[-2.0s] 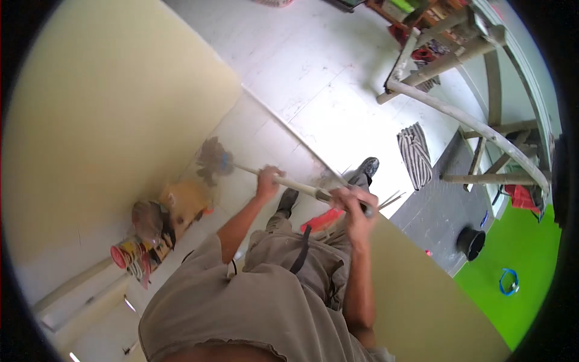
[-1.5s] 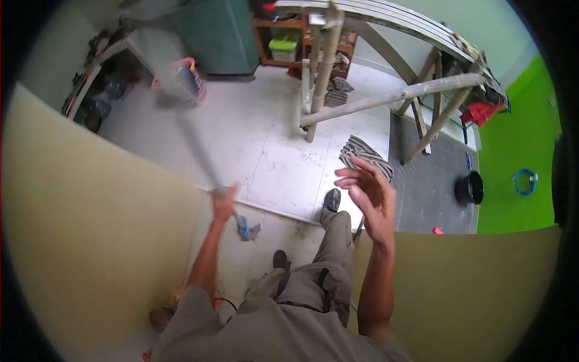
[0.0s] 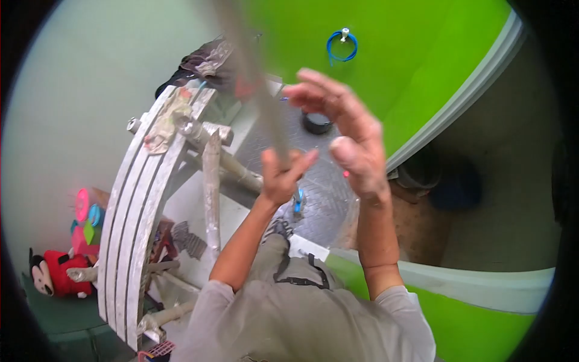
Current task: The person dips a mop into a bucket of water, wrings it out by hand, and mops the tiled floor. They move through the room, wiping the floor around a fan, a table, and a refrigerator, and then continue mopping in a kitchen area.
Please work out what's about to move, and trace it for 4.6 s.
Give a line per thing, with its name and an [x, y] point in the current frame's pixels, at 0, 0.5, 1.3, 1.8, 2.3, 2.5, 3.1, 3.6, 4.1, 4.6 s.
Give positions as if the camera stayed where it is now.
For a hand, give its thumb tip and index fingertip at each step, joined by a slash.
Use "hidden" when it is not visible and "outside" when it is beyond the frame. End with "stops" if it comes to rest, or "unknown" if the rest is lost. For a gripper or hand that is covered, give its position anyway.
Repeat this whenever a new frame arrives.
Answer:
string mop with grey handle and blue clamp: [279, 145] [308, 107] [345, 59] [336, 31] [326, 41] [325, 31] [329, 19] [326, 27] [325, 35] [325, 34]
left hand: [311, 158]/[297, 181] [380, 135]/[361, 136] [318, 104]/[314, 100] [277, 173]/[279, 171] [271, 134]/[272, 135] [266, 127]/[266, 129] [279, 138]/[280, 138] [285, 132]/[286, 137] stops
right hand: [330, 150]/[313, 80] [520, 133]/[501, 85] [356, 45]/[361, 50] outside [339, 20]/[341, 23] [341, 7]/[343, 10] outside outside/[342, 1] [335, 17]/[336, 19] [335, 12]/[337, 15]

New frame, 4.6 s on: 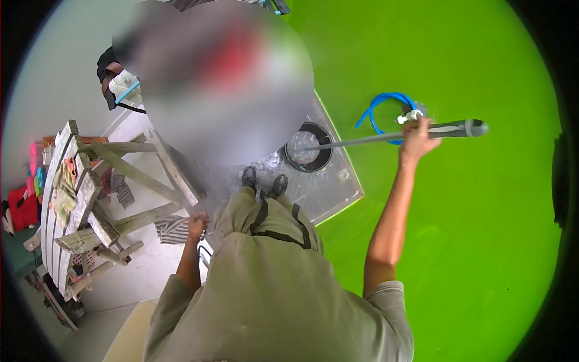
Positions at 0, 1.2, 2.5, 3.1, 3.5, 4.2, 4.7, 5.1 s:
string mop with grey handle and blue clamp: [357, 141] [354, 139] [356, 141] [356, 136] [324, 138] [272, 175] [292, 174] [256, 211]
left hand: [205, 212]/[206, 212] [204, 214]/[205, 212] [207, 204]/[209, 203] [205, 213]/[207, 213] [280, 184]/[281, 178] [269, 182]/[263, 187] [281, 193]/[274, 199] [258, 198]/[255, 211]
right hand: [429, 116]/[424, 126] [444, 110]/[441, 124] [527, 109]/[521, 106] [458, 100]/[454, 118] [330, 95]/[332, 108] [306, 170]/[305, 164] [309, 168]/[296, 172] [303, 152]/[297, 155]

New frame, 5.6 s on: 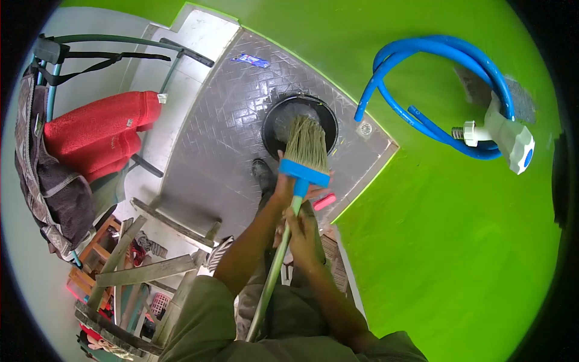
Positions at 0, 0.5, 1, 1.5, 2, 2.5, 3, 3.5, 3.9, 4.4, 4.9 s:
string mop with grey handle and blue clamp: [267, 294] [268, 293] [268, 296] [281, 261] [282, 277] [264, 290] [296, 258] [284, 274] [267, 282] [267, 291] [287, 287]
left hand: [284, 153]/[321, 163] [289, 157]/[339, 153] [297, 183]/[338, 181] [328, 178]/[319, 168] [309, 199]/[349, 188] [287, 208]/[335, 192] [330, 200]/[311, 178] [318, 185]/[302, 169] [279, 207]/[304, 203] [281, 225]/[307, 215] [336, 241]/[323, 211]
right hand: [292, 211]/[284, 216] [330, 189]/[316, 182] [323, 120]/[316, 116] [312, 112]/[317, 112] [339, 122]/[319, 109] [351, 135]/[339, 117] [307, 121]/[309, 128] [305, 116]/[305, 123] [337, 138]/[313, 123] [328, 127]/[318, 123] [294, 142]/[303, 150]

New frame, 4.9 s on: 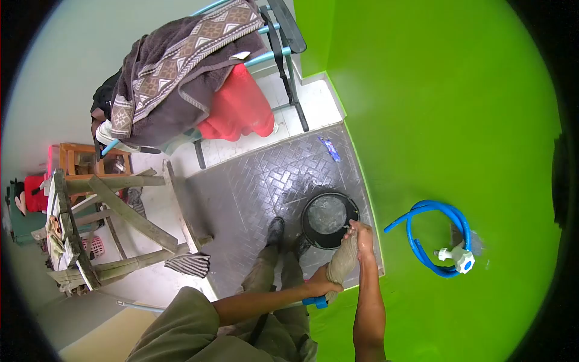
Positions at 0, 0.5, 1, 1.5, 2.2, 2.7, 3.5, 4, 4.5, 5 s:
string mop with grey handle and blue clamp: [285, 305] [236, 315] [253, 314] [257, 311] [241, 303] [170, 277] [149, 359] outside [93, 344] [67, 329]
left hand: [342, 288]/[339, 269] [350, 278]/[338, 254] [351, 275]/[340, 254] [356, 275]/[344, 256] [340, 275]/[338, 251] [296, 278]/[295, 264] [174, 360]/[171, 351] [125, 356]/[117, 355] [111, 330]/[107, 326] [77, 319]/[79, 320]
right hand: [354, 221]/[355, 228] [360, 217]/[357, 225] [356, 215]/[356, 223] [353, 212]/[360, 217] [369, 212]/[377, 210] [149, 351]/[135, 317] [123, 361]/outside [110, 360]/[113, 360] unknown

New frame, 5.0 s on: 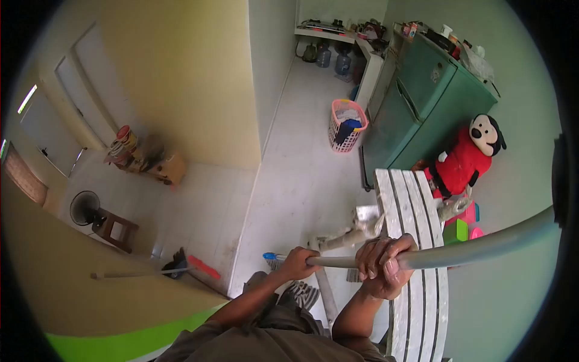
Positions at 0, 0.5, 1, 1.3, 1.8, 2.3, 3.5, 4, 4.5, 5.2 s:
string mop with grey handle and blue clamp: [326, 262] [307, 128] [313, 70] [317, 73] [321, 72] [322, 57] [333, 58] [336, 67] [332, 86] [342, 64]
left hand: [321, 266]/[316, 261] [313, 158]/[313, 157] [324, 88]/[319, 92] [327, 85]/[324, 85] [326, 87]/[327, 86] [303, 64]/[304, 63] [313, 55]/[312, 57] [334, 56]/[335, 57] [325, 54]/[323, 56] [333, 59]/[336, 59]
right hand: [388, 260]/[390, 253] [318, 80]/[321, 79] [328, 48]/[330, 51] [321, 77]/[323, 77] [323, 77]/[327, 79] [321, 67]/[322, 68] [333, 65]/[335, 65] [337, 70]/[339, 71] [319, 73]/[320, 74] [334, 65]/[334, 67]

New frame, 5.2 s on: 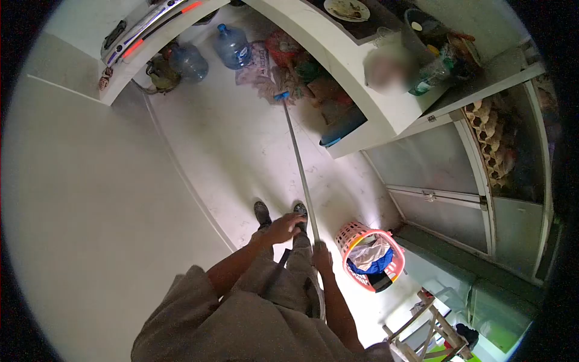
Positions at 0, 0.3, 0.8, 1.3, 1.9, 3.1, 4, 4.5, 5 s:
string mop with grey handle and blue clamp: [301, 172] [314, 222] [293, 175] [267, 162] [339, 210] [205, 164] [167, 130] [163, 134] [227, 227]
left hand: [298, 232]/[305, 222] [323, 285]/[332, 280] [310, 210]/[317, 194] [292, 198]/[292, 188] [384, 250]/[382, 246] [239, 180]/[234, 172] [186, 132]/[179, 130] [187, 149]/[182, 140] [274, 229]/[269, 227]
right hand: [314, 248]/[317, 245] [344, 328]/[346, 335] [344, 251]/[344, 245] [311, 225]/[317, 223] [433, 276]/[440, 281] [271, 191]/[262, 174] [175, 144]/[178, 134] [190, 164]/[193, 152] [306, 251]/[303, 224]

